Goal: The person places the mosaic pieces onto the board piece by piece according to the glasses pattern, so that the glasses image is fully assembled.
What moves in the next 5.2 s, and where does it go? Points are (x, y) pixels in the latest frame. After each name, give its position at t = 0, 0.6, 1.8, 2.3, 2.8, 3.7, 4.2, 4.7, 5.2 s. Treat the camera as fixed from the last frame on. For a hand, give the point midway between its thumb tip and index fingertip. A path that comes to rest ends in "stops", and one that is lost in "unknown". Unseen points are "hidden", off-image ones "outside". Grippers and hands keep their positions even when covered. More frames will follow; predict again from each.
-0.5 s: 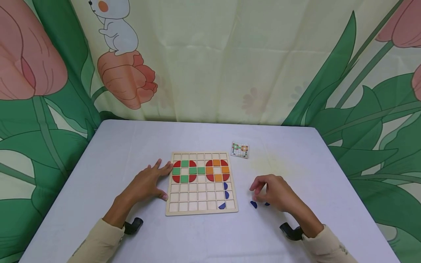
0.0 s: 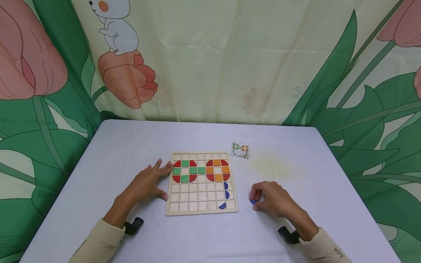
blue semicircle tile: (254, 202) (244, 195) (212, 185) (198, 183) (190, 186) (178, 189) stops
right hand: (255, 207) (245, 200) (212, 189) (200, 186) (189, 188) (178, 188) (178, 188) (189, 185) (212, 185)

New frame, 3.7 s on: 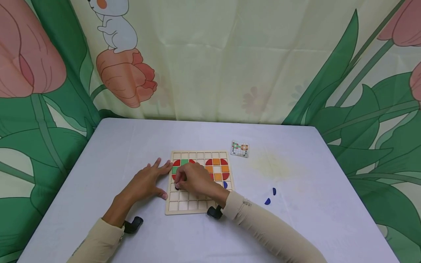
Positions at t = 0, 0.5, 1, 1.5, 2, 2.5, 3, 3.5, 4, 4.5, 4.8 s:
blue semicircle tile: (268, 202) (268, 202) (268, 202) (268, 202) (268, 202) (268, 202) (268, 201) (269, 202) (256, 200) (234, 195) (221, 193)
right hand: (177, 186) (177, 187) (188, 184) (212, 184) (238, 188) (256, 197) (264, 207) (271, 207) (258, 204) (235, 199) (222, 198)

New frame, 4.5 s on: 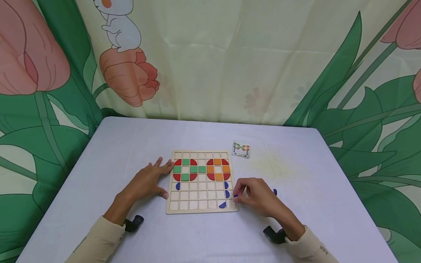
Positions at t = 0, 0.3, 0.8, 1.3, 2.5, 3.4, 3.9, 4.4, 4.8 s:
blue semicircle tile: (236, 196) (223, 193) (201, 194) (183, 195) (178, 196) stops
right hand: (236, 200) (223, 198) (202, 197) (184, 197) (179, 194) (223, 184) (248, 180) (271, 187) (275, 192)

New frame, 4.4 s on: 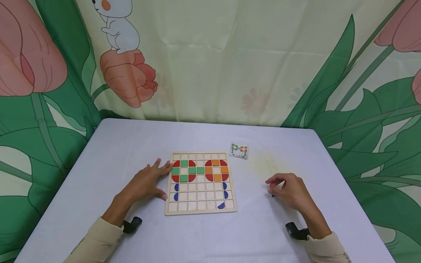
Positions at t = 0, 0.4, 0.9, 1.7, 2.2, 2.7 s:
blue semicircle tile: (273, 195) (272, 192) (270, 190) (248, 189) (213, 198) (186, 204)
right hand: (270, 189) (275, 193) (272, 193) (250, 191) (214, 200) (188, 205)

